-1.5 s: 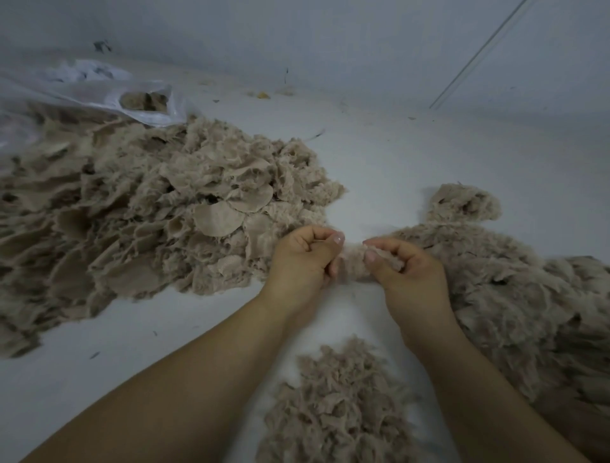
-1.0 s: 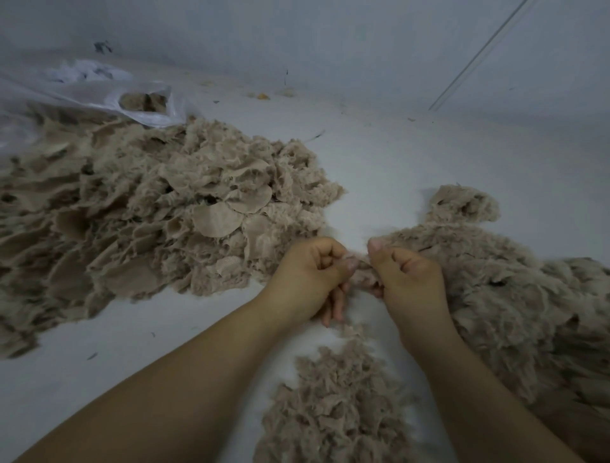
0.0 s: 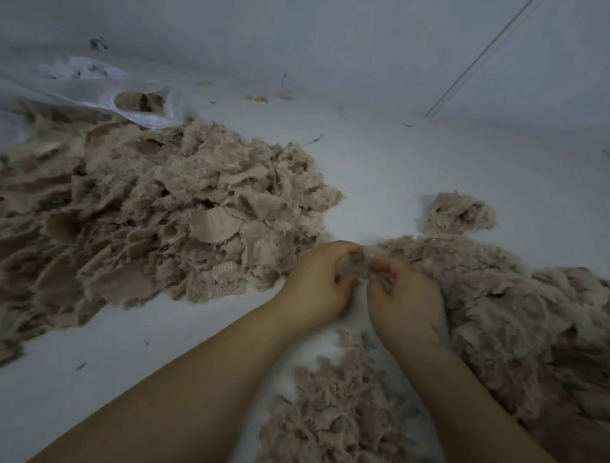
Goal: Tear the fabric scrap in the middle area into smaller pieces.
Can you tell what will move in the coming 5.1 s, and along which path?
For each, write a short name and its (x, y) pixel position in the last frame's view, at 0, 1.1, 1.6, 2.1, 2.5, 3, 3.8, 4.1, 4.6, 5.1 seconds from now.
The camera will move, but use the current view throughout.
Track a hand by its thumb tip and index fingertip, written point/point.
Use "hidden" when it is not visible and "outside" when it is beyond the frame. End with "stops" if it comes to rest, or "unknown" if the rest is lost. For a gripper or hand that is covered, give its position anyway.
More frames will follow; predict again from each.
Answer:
flat beige fabric scrap: hidden (362, 282) (362, 278) (353, 268) (336, 263) (326, 259) (357, 254) (368, 255) (313, 206) hidden
left hand: (348, 270)/(361, 247) (371, 292)/(369, 276) (328, 243)/(330, 258) (329, 241)/(332, 254) (348, 262)/(336, 261) (324, 238)/(328, 247) (353, 275)/(334, 266) (348, 302)/(337, 297) (321, 227)/(328, 220) (351, 270)/(349, 274)
right hand: (374, 274)/(370, 257) (383, 263)/(377, 261) (397, 273)/(387, 266) (382, 268)/(369, 254) (347, 271)/(341, 272) (349, 289)/(341, 284) (367, 253)/(359, 261) (381, 252)/(374, 264) (389, 246)/(373, 240) (382, 260)/(373, 244)

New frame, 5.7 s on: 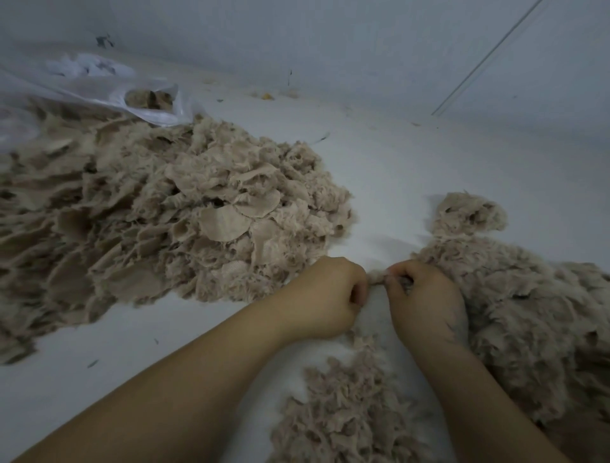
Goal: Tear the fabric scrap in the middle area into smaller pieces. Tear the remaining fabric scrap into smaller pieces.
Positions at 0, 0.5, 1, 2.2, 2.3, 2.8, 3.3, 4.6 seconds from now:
frayed beige fabric scrap: (377, 278) (375, 275) (368, 276) (376, 255) (379, 252) (367, 262) (367, 261) (378, 252)
left hand: (350, 299)/(352, 307) (303, 245)/(327, 244) (359, 281)/(355, 256) (365, 261)/(367, 260) (368, 271)/(372, 264) (350, 259)/(354, 260) (358, 254)/(353, 274) (362, 268)/(365, 281)
right hand: (392, 270)/(389, 276) (389, 267)/(385, 278) (378, 269)/(375, 279) (379, 256)/(366, 278) (380, 254)/(368, 279) (369, 262)/(368, 272) (372, 254)/(369, 267) (392, 254)/(391, 258)

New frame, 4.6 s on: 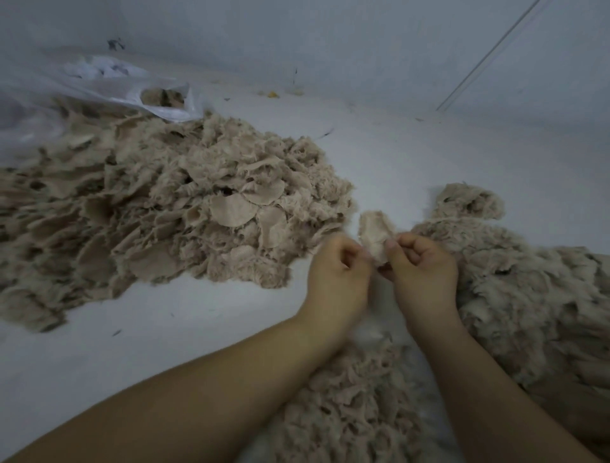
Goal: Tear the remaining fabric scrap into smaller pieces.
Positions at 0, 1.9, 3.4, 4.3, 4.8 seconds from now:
left hand: (361, 250)/(364, 262) (404, 243)/(405, 245) (293, 255)/(305, 260) (330, 228)/(324, 248) (335, 231)/(329, 249)
right hand: (389, 239)/(387, 241) (414, 229)/(407, 222) (379, 258)/(380, 244) (396, 261)/(394, 268) (362, 265)/(359, 258)

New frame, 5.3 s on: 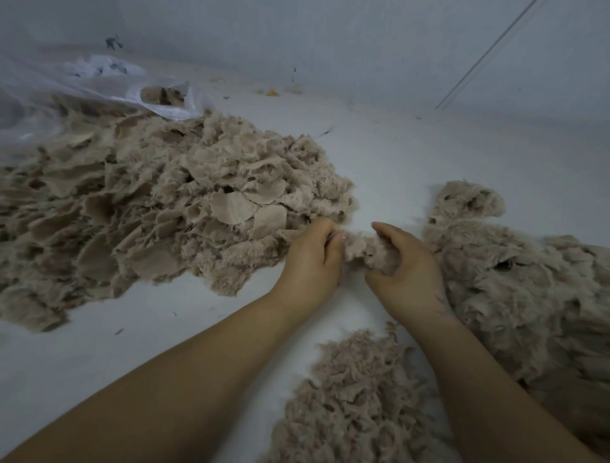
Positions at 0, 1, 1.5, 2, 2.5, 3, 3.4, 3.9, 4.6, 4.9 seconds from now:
furry beige fabric scrap: hidden (356, 245) (373, 238) (367, 240) (367, 241) (370, 241) (375, 242) (373, 246) (367, 244) (361, 245)
left hand: (338, 232)/(333, 251) (340, 229)/(343, 241) (353, 235)/(342, 231) (361, 238)/(344, 246) (374, 265)/(346, 262) (365, 260)/(351, 260) (352, 252)/(351, 256) (361, 268)/(352, 256) (369, 265)/(341, 269) (338, 239)/(342, 267)
right hand: (370, 269)/(370, 225) (371, 232)/(362, 252) (380, 235)/(363, 238) (372, 234)/(359, 246) (375, 234)/(370, 256) (373, 236)/(361, 245) (374, 244)/(358, 248) (379, 246)/(363, 250) (367, 246)/(368, 265) (368, 243)/(357, 252)

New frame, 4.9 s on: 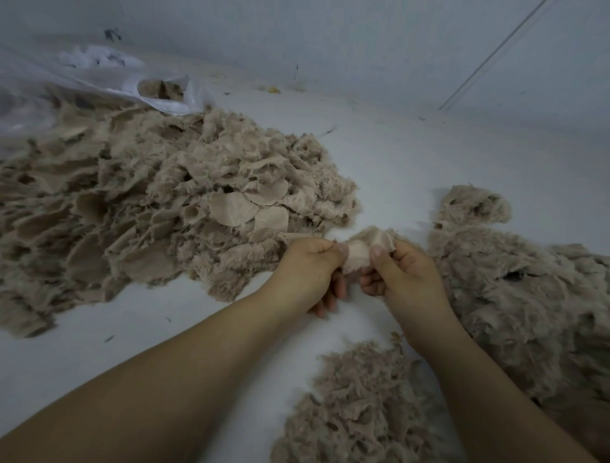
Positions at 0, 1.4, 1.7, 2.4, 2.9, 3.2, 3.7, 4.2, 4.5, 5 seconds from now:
oval beige plush scrap: hidden hidden hidden hidden (384, 252) (384, 259) (385, 256) (375, 260) (379, 266) (387, 270)
left hand: (342, 244)/(345, 273) (311, 226)/(317, 213) (298, 252)/(301, 253) (390, 287)/(383, 278) (368, 253)/(364, 254) (371, 250)/(385, 242) (362, 245)/(372, 232) (362, 245)/(381, 238) (373, 236)/(371, 235) (369, 244)/(370, 241)
right hand: (373, 249)/(362, 258) (367, 258)/(368, 258) (379, 258)/(373, 257) (409, 242)/(404, 234) (397, 244)/(382, 241) (396, 240)/(382, 239) (398, 236)/(377, 245) (385, 243)/(369, 243) (380, 244)/(368, 243) (381, 235)/(364, 246)

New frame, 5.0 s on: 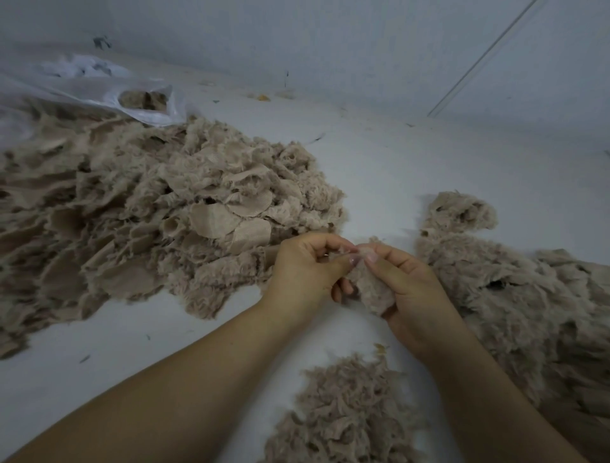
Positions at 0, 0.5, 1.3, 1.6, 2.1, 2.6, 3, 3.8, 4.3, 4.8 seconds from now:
oval beige plush scrap: (371, 282) (383, 272) (374, 249) (368, 259) (356, 270) (314, 258) (283, 249) stops
beige plush scrap: hidden hidden hidden hidden hidden (335, 276) (359, 269) (358, 262) (362, 271) (357, 276)
left hand: (353, 255)/(354, 252) (355, 271)/(351, 295) (348, 260)/(365, 248) (362, 252)/(349, 249) (337, 242)/(342, 263) (283, 215)/(281, 228) (348, 270)/(348, 261) (352, 259)/(349, 246) (350, 275)/(362, 251) (346, 237)/(342, 277)
right hand: (364, 247)/(348, 257) (388, 250)/(380, 254) (396, 234)/(362, 251) (362, 255)/(355, 271) (369, 253)/(347, 267) (389, 246)/(365, 258) (389, 242)/(368, 253) (365, 252)/(365, 274) (364, 259)/(351, 271) (359, 260)/(347, 280)

